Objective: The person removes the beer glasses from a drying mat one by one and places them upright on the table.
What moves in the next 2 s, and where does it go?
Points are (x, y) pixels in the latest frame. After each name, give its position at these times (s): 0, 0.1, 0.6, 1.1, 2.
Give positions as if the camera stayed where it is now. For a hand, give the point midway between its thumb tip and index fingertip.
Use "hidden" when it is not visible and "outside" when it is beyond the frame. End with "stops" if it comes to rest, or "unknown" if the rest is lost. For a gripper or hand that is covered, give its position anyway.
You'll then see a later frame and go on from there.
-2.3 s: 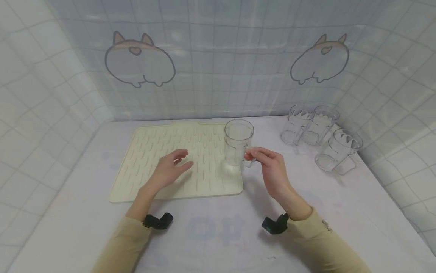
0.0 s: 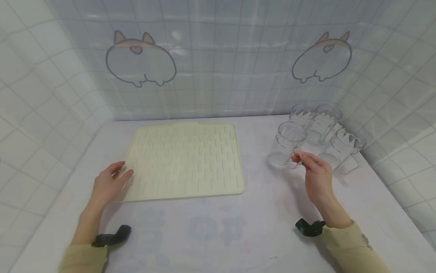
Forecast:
clear beer glass with handle: (287, 145) (289, 145) (300, 146) (307, 150) (315, 150)
right hand: (294, 153) (295, 152) (306, 153) (314, 155) (325, 157)

